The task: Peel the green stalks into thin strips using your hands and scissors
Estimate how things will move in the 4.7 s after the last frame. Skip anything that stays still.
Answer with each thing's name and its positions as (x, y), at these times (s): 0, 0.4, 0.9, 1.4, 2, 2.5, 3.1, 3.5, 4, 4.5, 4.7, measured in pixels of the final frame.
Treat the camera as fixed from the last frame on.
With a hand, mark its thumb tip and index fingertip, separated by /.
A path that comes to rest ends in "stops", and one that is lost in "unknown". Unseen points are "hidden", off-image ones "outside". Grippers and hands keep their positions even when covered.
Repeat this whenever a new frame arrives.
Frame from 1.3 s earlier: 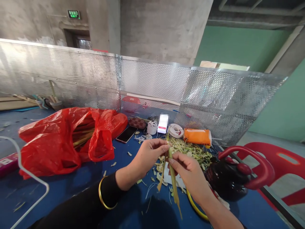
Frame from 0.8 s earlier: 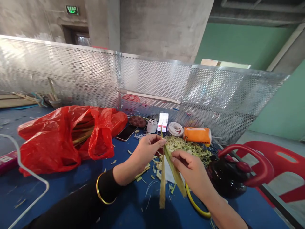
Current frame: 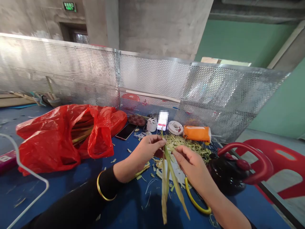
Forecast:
green leaf stalk split into strips: (168, 165) (170, 166) (174, 165) (173, 164) (172, 174) (168, 161) (175, 158) (176, 161) (170, 161) (171, 160) (169, 162)
left hand: (168, 142)/(166, 147) (173, 148)/(170, 148) (169, 158)/(172, 138) (168, 161)/(175, 151) (177, 161)/(181, 167) (167, 149)/(169, 152) (170, 162)/(177, 158) (179, 162)/(179, 171) (177, 157)/(178, 160) (174, 150)/(174, 156) (173, 151)/(172, 158)
right hand: (174, 152)/(176, 160) (170, 154)/(176, 164) (172, 152)/(181, 163) (172, 153)/(178, 167) (184, 146)/(178, 147) (171, 161)/(176, 166) (182, 154)/(181, 157) (182, 151)/(177, 151) (179, 152)/(181, 151) (173, 156)/(176, 162) (168, 159)/(174, 165)

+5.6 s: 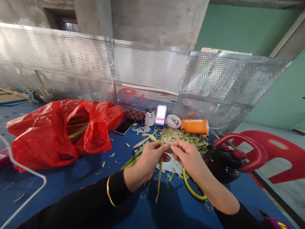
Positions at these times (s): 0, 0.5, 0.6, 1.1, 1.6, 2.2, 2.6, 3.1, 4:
green leaf stalk split into strips: (163, 153) (164, 147) (164, 147) (167, 150) (167, 151) (166, 149) (163, 147) (164, 146) (160, 147)
left hand: (173, 144)/(172, 149) (166, 141)/(172, 141) (168, 142)/(173, 144) (170, 148)/(173, 150) (170, 147)/(171, 149) (169, 145)/(171, 148) (164, 142)/(167, 144) (170, 147)/(170, 148) (164, 141)/(164, 141)
right hand: (171, 145)/(175, 154) (174, 143)/(175, 148) (174, 142)/(174, 145) (171, 143)/(172, 145) (171, 142)/(173, 147) (172, 141)/(173, 146) (173, 144)/(174, 148) (172, 143)/(170, 145) (168, 146)/(172, 154)

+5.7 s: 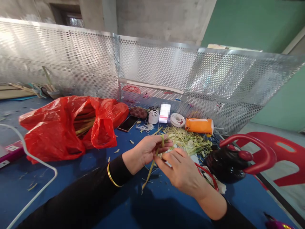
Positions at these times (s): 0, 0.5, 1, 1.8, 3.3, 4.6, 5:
green leaf stalk split into strips: (160, 146) (164, 151) (175, 143) (179, 141) (176, 140) (178, 148) (178, 147)
left hand: (166, 138)/(169, 140) (173, 144)/(171, 146) (172, 142)/(175, 145) (177, 146)/(175, 145) (177, 144)/(175, 146) (180, 149)/(175, 150) (179, 148)/(177, 149)
right hand: (163, 164)/(157, 158) (163, 163)/(158, 161) (176, 141)/(174, 144) (178, 139)/(176, 145) (179, 145)/(178, 142) (190, 135)/(189, 140) (188, 139)/(188, 144)

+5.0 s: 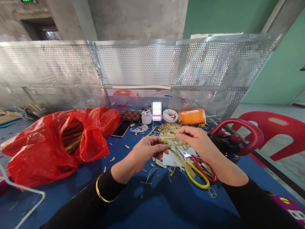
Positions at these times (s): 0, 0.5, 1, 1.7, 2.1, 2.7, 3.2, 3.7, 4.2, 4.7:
green leaf stalk split into strips: (168, 145) (168, 143) (172, 146) (172, 148) (173, 149) (171, 148) (171, 153) (169, 152) (172, 154) (172, 159)
yellow-handled scissors: (190, 165) (190, 165) (190, 165) (190, 165) (190, 165) (190, 165) (190, 165) (187, 160) (196, 150) (192, 170)
left hand: (169, 146)/(168, 147) (168, 144)/(167, 142) (168, 146)/(168, 138) (169, 146)/(169, 138) (169, 147)/(171, 140) (167, 144)/(167, 144) (170, 147)/(170, 148) (165, 142)/(162, 143) (165, 144)/(165, 145) (169, 149)/(169, 150)
right hand: (177, 135)/(178, 140) (177, 137)/(177, 141) (174, 140)/(174, 143) (174, 139)/(174, 143) (173, 139)/(173, 143) (175, 136)/(173, 135) (174, 132)/(171, 137) (199, 171)/(191, 160) (190, 158)/(187, 141) (183, 181)/(178, 156)

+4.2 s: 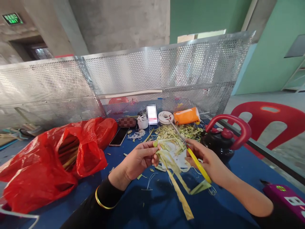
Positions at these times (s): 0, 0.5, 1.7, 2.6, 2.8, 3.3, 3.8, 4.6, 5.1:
green leaf stalk split into strips: (166, 159) (167, 163) (164, 159) (168, 156) (174, 161) (185, 180) (185, 181) (183, 179) (183, 178)
yellow-handled scissors: (190, 151) (187, 172) (185, 163) (182, 163) stops
left hand: (159, 149)/(159, 150) (163, 154)/(164, 154) (157, 147)/(156, 147) (161, 150)/(160, 150) (171, 160)/(169, 160) (184, 178)/(181, 179) (184, 178)/(183, 178) (182, 168)/(182, 172) (180, 166)/(179, 170)
right hand: (187, 159)/(182, 142) (181, 184)/(174, 159) (185, 161)/(181, 159) (194, 150)/(196, 155) (207, 146)/(208, 149) (178, 171)/(183, 171) (180, 167)/(186, 172) (179, 163)/(183, 170) (178, 168)/(183, 172)

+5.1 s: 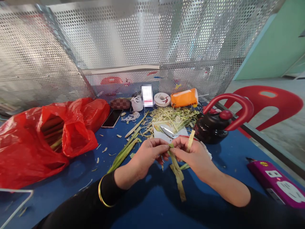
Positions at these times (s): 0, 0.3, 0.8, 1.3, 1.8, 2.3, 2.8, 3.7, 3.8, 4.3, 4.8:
green leaf stalk split into strips: (173, 157) (171, 156) (172, 149) (170, 146) (162, 145) (161, 144) (170, 151) (176, 149) (174, 147) (168, 144) (168, 145)
left hand: (172, 147)/(170, 150) (169, 144)/(168, 147) (165, 140)/(163, 141) (163, 135)/(161, 139) (161, 136)/(162, 137) (161, 135)/(160, 137) (169, 141)/(167, 143) (173, 150)/(170, 150) (171, 146)/(169, 146) (164, 138)/(164, 135) (169, 143)/(165, 141)
right hand: (170, 149)/(174, 152) (176, 138)/(174, 137) (184, 133)/(180, 142) (178, 163)/(174, 162) (166, 171)/(165, 174) (166, 170)/(162, 171) (187, 156)/(180, 155) (178, 136)/(180, 142) (179, 135)/(178, 140) (181, 154)/(171, 145) (197, 139)/(189, 140)

